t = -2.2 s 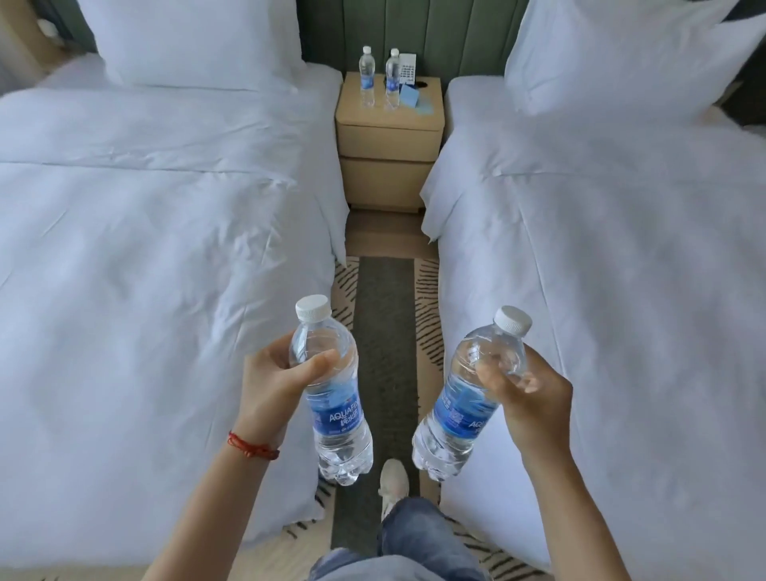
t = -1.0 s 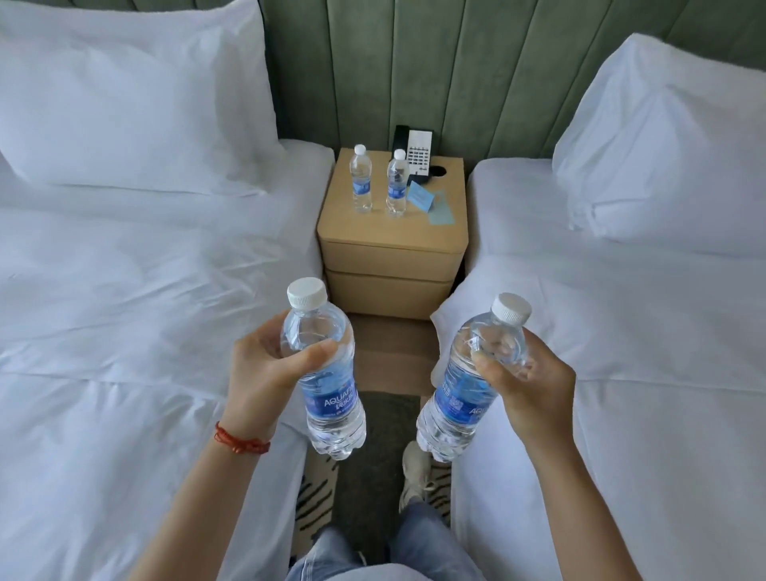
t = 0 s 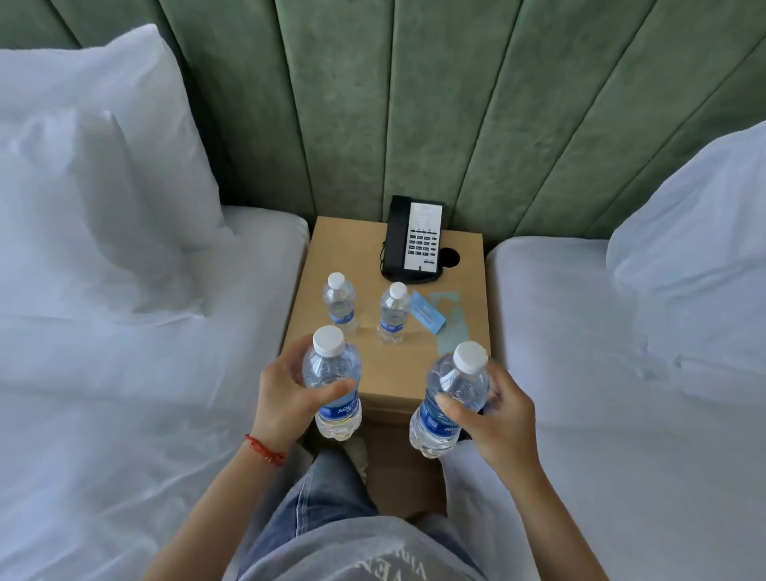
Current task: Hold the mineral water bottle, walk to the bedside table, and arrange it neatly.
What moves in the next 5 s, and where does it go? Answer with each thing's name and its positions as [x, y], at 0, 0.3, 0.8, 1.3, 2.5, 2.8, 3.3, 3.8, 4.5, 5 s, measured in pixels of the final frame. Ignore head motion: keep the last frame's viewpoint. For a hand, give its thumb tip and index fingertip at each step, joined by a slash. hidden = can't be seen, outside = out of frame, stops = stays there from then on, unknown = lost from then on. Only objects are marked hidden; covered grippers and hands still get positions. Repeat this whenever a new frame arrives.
clear water bottle with blue label: [334, 383] [335, 344] [349, 341] [351, 338] [350, 344] stops
clear water bottle with blue label: [450, 399] [419, 352] [408, 345] [401, 339] [399, 347] stops
clear water bottle with blue label: [341, 305] [341, 305] [341, 305] [341, 305] [341, 305] [341, 305] [340, 303] [339, 291] [328, 230] [340, 202]
clear water bottle with blue label: [394, 313] [394, 313] [394, 313] [394, 313] [394, 313] [394, 313] [395, 310] [386, 295] [363, 233] [371, 205]
left hand: [355, 383]/[337, 340] [353, 341]/[336, 311] [364, 344]/[345, 319] [368, 344]/[347, 317] [360, 323]/[342, 305] [346, 293]/[332, 278] [346, 290]/[336, 273] [341, 271]/[332, 261] [330, 214]/[325, 207] [343, 188]/[337, 182]
right hand: [439, 399]/[458, 359] [404, 351]/[425, 317] [395, 351]/[413, 323] [385, 345]/[405, 321] [398, 319]/[410, 298] [399, 296]/[408, 280] [389, 300]/[396, 283] [377, 275]/[385, 265] [357, 217]/[365, 211] [366, 193]/[373, 184]

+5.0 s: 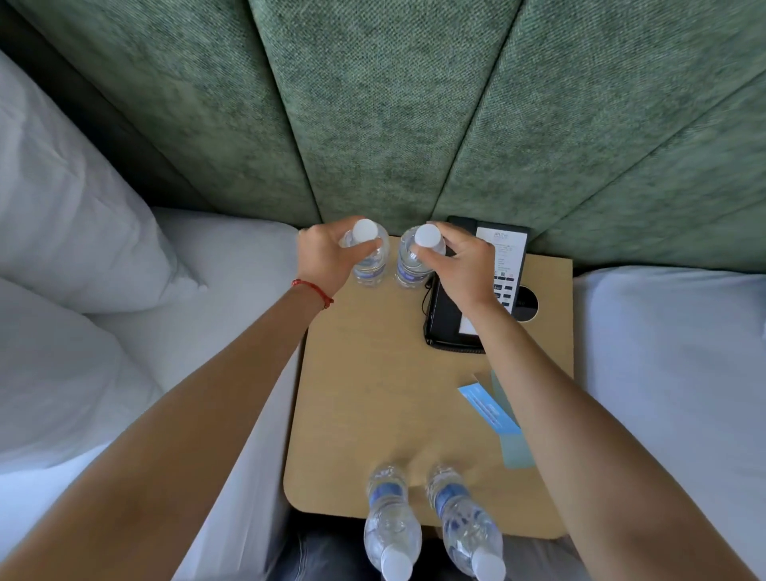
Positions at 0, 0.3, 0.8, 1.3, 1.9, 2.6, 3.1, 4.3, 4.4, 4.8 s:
clear water bottle with blue label: [367, 252] [369, 244] [372, 243] [374, 242] [376, 241] stops
clear water bottle with blue label: [419, 255] [425, 244] stops
left hand: [375, 242]/[363, 224] [375, 233]/[364, 215] [379, 237]/[366, 215] [385, 236]/[366, 216] [385, 240]/[365, 213] [383, 241]/[364, 214] [371, 251]/[345, 226] [405, 576]/[391, 533] [404, 575]/[391, 530] [402, 558]/[387, 516]
right hand: [415, 248]/[427, 227] [422, 240]/[433, 216] [421, 240]/[434, 212] [421, 243]/[430, 210] [420, 248]/[431, 214] [419, 245]/[431, 211] [436, 260]/[454, 240] outside/[487, 538] [478, 580]/[489, 535] [469, 561]/[480, 529]

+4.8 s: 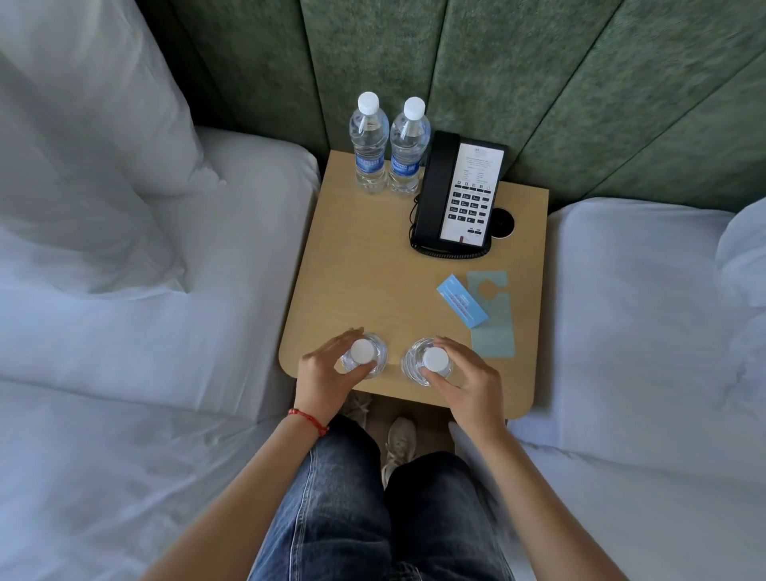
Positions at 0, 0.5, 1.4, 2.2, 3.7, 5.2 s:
clear water bottle with blue label: [365, 356] [347, 279] [361, 177] [355, 179] [360, 171] [359, 165]
clear water bottle with blue label: [427, 362] [407, 290] [399, 183] [396, 186] [398, 175] [398, 170]
left hand: [369, 365]/[359, 332] [348, 267]/[335, 244] [364, 165]/[360, 142] [360, 177]/[358, 150] [362, 172]/[360, 142] [349, 176]/[339, 158]
right hand: [423, 370]/[434, 344] [404, 278]/[416, 264] [396, 165]/[405, 151] [384, 176]/[410, 167] [386, 169]/[407, 154] [403, 178]/[424, 160]

